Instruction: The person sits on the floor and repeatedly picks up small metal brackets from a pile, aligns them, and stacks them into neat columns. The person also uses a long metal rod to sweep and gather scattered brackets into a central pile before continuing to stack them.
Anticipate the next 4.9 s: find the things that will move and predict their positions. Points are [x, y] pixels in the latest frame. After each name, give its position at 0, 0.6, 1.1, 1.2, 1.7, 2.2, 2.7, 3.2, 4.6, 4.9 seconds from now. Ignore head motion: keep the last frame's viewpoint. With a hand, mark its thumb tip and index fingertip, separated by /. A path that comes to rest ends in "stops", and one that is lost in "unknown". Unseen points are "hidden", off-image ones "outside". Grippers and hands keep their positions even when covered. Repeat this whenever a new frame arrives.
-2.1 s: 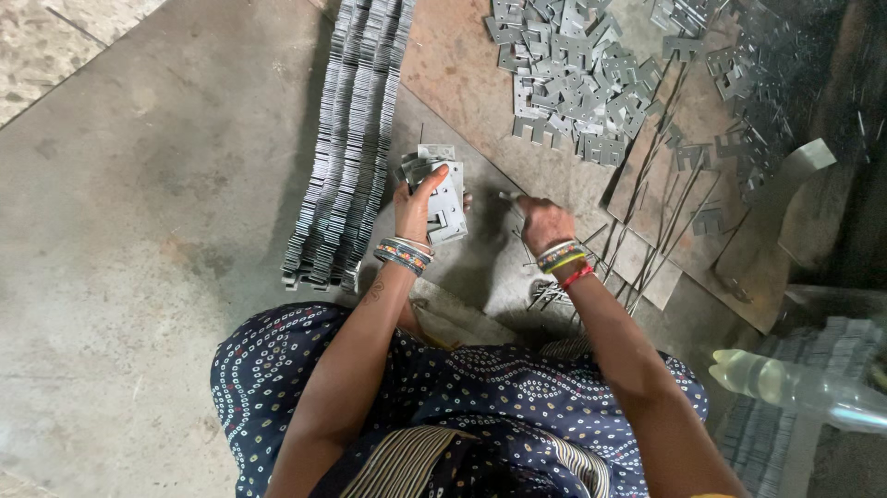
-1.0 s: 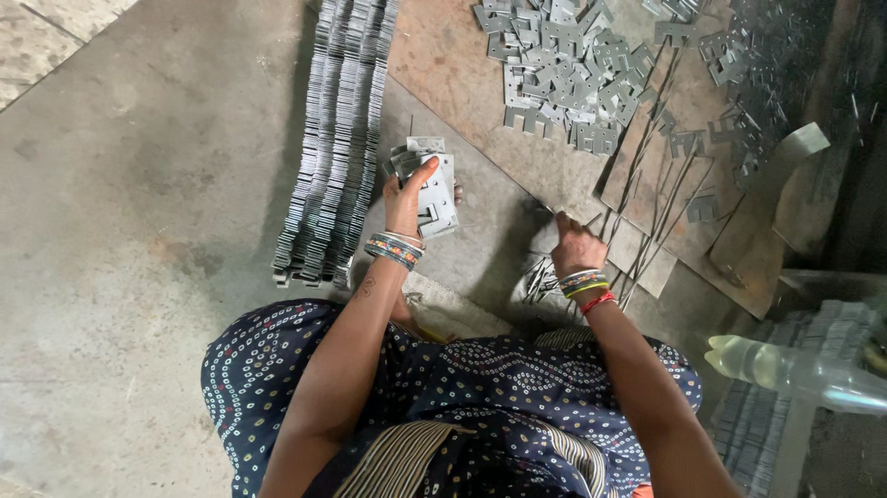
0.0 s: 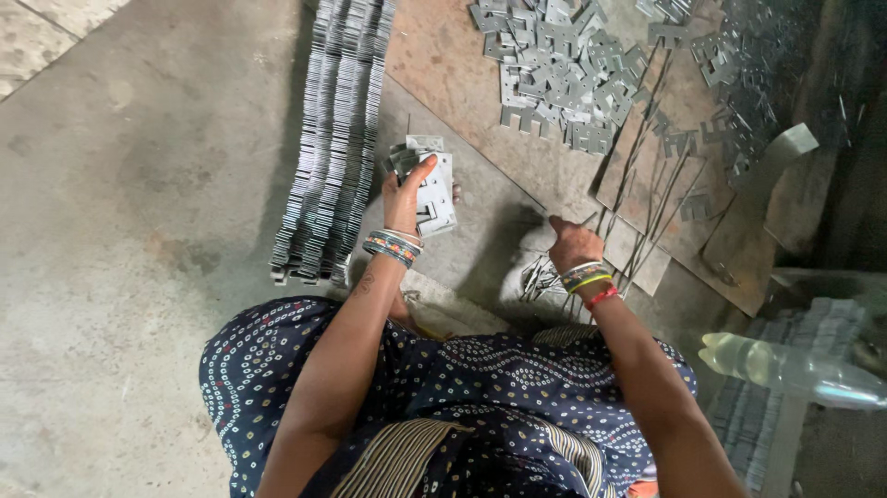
stack of E-shaped metal brackets: [428, 187] [441, 192] [476, 251] [476, 254] [464, 221] [462, 211] [467, 220] [457, 217] [415, 190] [312, 221]
left hand: [430, 156]/[433, 156] [444, 164]/[451, 162] [452, 254]/[473, 218] [455, 249]/[469, 229] [449, 178]/[439, 196] [429, 168]/[442, 162] [468, 192]/[445, 169] [273, 222]/[244, 192] [295, 187]/[283, 148] [290, 184]/[277, 146]
right hand: [562, 236]/[550, 214] [526, 215]/[496, 204] [479, 268]/[504, 213] [471, 269]/[493, 216] [465, 241]/[491, 204] [460, 239]/[502, 186] [467, 234]/[478, 198] [461, 237]/[471, 192] [419, 213]/[429, 190] [322, 248]/[323, 208]

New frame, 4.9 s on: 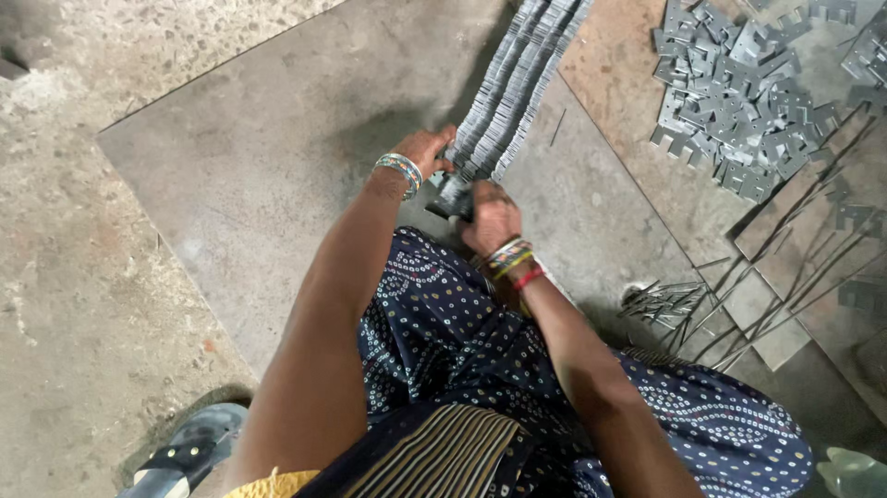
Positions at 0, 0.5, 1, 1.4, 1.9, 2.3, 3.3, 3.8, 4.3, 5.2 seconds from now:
long looped metal rod: [790, 297] [790, 297] [790, 297] [790, 297] [790, 297] [790, 297] [790, 297] [790, 297] [837, 285] [824, 255]
long twisted metal rod: [776, 228] [776, 228] [776, 228] [776, 228] [776, 228] [776, 228] [776, 228] [776, 228] [776, 228] [844, 237]
left hand: [450, 168]/[452, 136] [455, 168]/[447, 130] [431, 200]/[423, 174] [429, 192]/[428, 164] [432, 194]/[430, 173] [438, 191]/[436, 162] [435, 195]/[435, 176] [458, 210]/[453, 177] [531, 233]/[529, 200] [548, 235]/[553, 203]
right hand: [459, 223]/[473, 190] [463, 230]/[489, 193] [476, 219]/[496, 200] [486, 219]/[515, 196] [461, 226]/[496, 198] [484, 219]/[505, 181] [484, 224]/[511, 192] [712, 327]/[728, 330] [774, 331]/[789, 336] [768, 324]/[804, 310]

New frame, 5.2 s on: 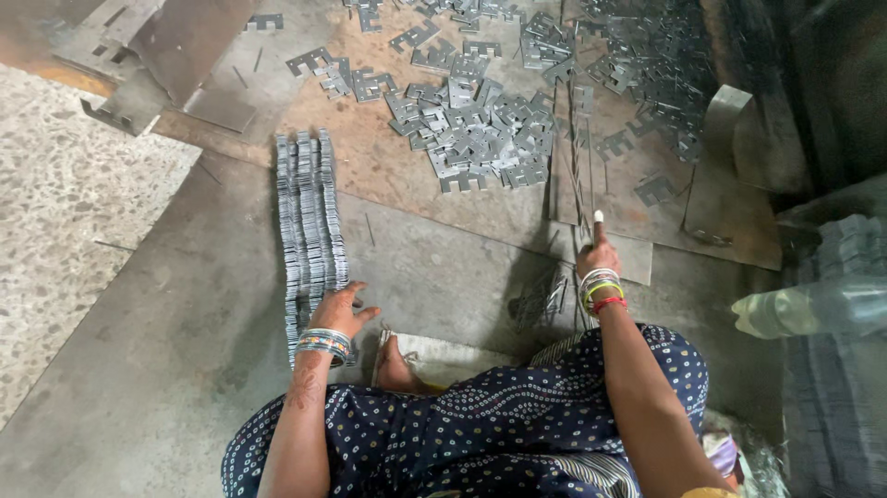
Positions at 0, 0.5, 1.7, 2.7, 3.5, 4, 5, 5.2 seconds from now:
long looped metal rod: [582, 173] [595, 178] [550, 183] [540, 206] [506, 186] [562, 222] [518, 213] [562, 180]
long twisted metal rod: [574, 159] [632, 193] stops
pile of loose metal brackets: [474, 131] [474, 131] [460, 136] [462, 137] [465, 138] [461, 135] [437, 147] [444, 146]
right hand: [588, 245]/[600, 218] [583, 231]/[593, 206] [535, 206]/[552, 179] [531, 246]/[538, 231] [498, 220]/[499, 211] [544, 270]/[554, 257] [522, 273]/[526, 250] [555, 240]/[559, 218]

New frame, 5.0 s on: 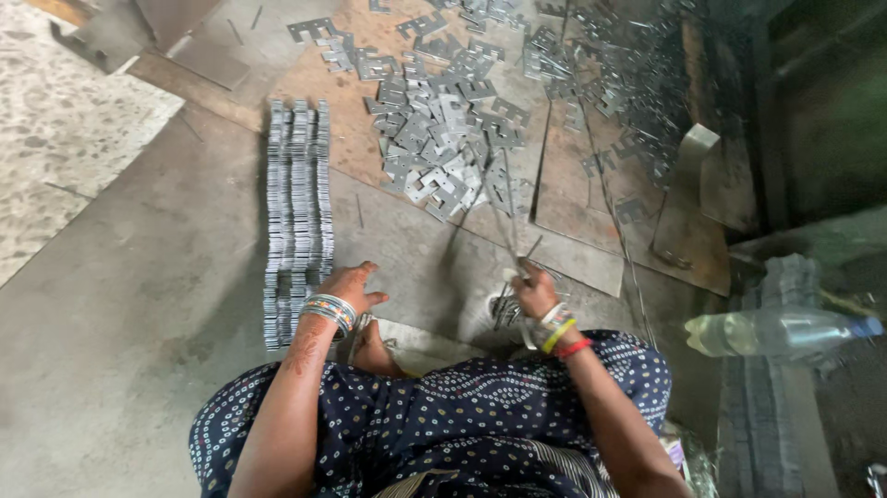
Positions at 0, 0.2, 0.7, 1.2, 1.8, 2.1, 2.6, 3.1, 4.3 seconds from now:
long looped metal rod: [506, 221] [544, 196] [466, 206] [394, 107] [449, 170] [469, 201] [470, 201] [515, 208] [429, 205]
pile of loose metal brackets: [443, 145] [448, 145] [432, 148] [433, 144] [426, 150] [435, 162] [442, 169] [440, 186] [437, 200]
right hand: [513, 275]/[519, 254] [546, 248]/[551, 228] [468, 291]/[484, 265] [421, 152]/[432, 126] [489, 225]/[489, 212] [501, 262]/[506, 242] [509, 263]/[511, 241] [517, 254]/[526, 240] [467, 255]/[469, 229]

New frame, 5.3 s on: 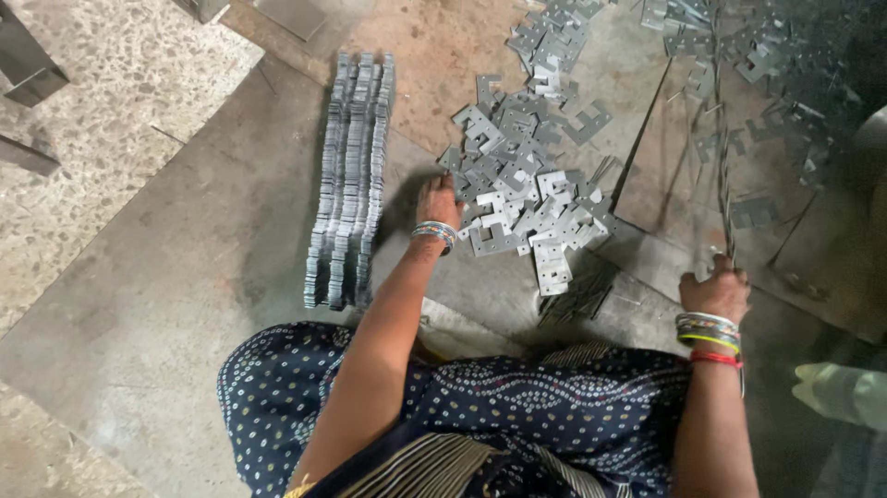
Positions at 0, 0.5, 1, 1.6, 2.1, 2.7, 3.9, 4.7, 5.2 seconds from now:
long looped metal rod: [710, 194] [675, 205] stops
thin stack of E-shaped metal brackets: hidden hidden hidden hidden hidden [513, 259] [468, 260] stops
left hand: [462, 203]/[451, 175] [492, 227]/[489, 224] [466, 256]/[452, 246] [489, 262]/[475, 251] [485, 263]/[479, 258] [479, 240]/[487, 253] [477, 244]/[476, 237] [466, 239]/[468, 230] [475, 251]/[474, 239]
right hand: [691, 275]/[716, 258] [591, 272]/[599, 250] [528, 200]/[533, 187] [581, 197]/[586, 179] [555, 266]/[577, 254] [540, 262]/[535, 246] [570, 236]/[574, 220] [557, 244]/[551, 228] [562, 229]/[578, 209]

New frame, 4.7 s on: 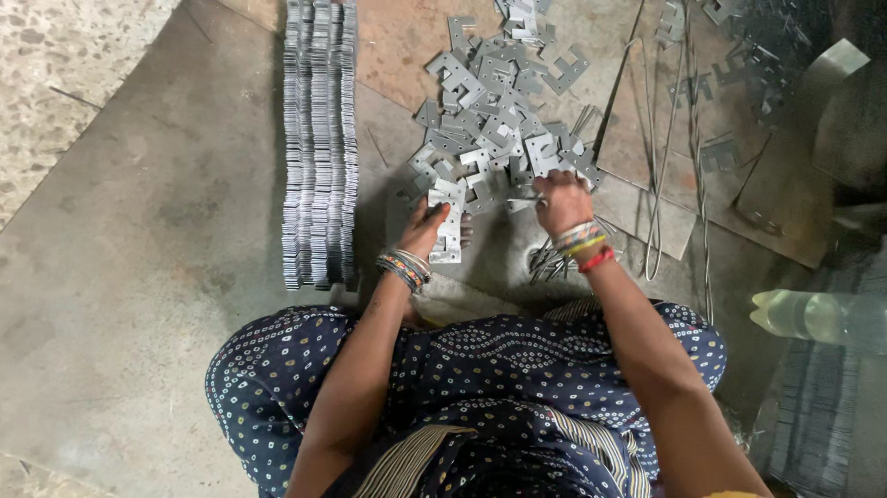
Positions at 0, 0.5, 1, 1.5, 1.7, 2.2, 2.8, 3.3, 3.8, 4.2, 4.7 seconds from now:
thin stack of E-shaped metal brackets: [446, 224] [449, 226] [452, 227] [454, 225] [453, 221] [450, 221] [438, 213] [434, 213] [438, 214] [411, 205] [407, 210]
left hand: [446, 203]/[445, 192] [457, 216]/[452, 202] [441, 195]/[465, 202] [461, 217]/[454, 192] [456, 208]/[450, 193] [457, 211]/[448, 191] [436, 194]/[430, 185] [426, 190]/[441, 188] [424, 188]/[435, 184] [394, 176]/[390, 177] [377, 181]/[396, 178]
right hand: [540, 204]/[535, 187] [542, 185]/[559, 163] [548, 194]/[555, 163] [566, 198]/[564, 180] [537, 214]/[533, 193] [547, 190]/[543, 170] [502, 209]/[494, 191] [507, 205]/[523, 184] [492, 194]/[510, 161] [484, 188]/[486, 173] [442, 210]/[431, 190]

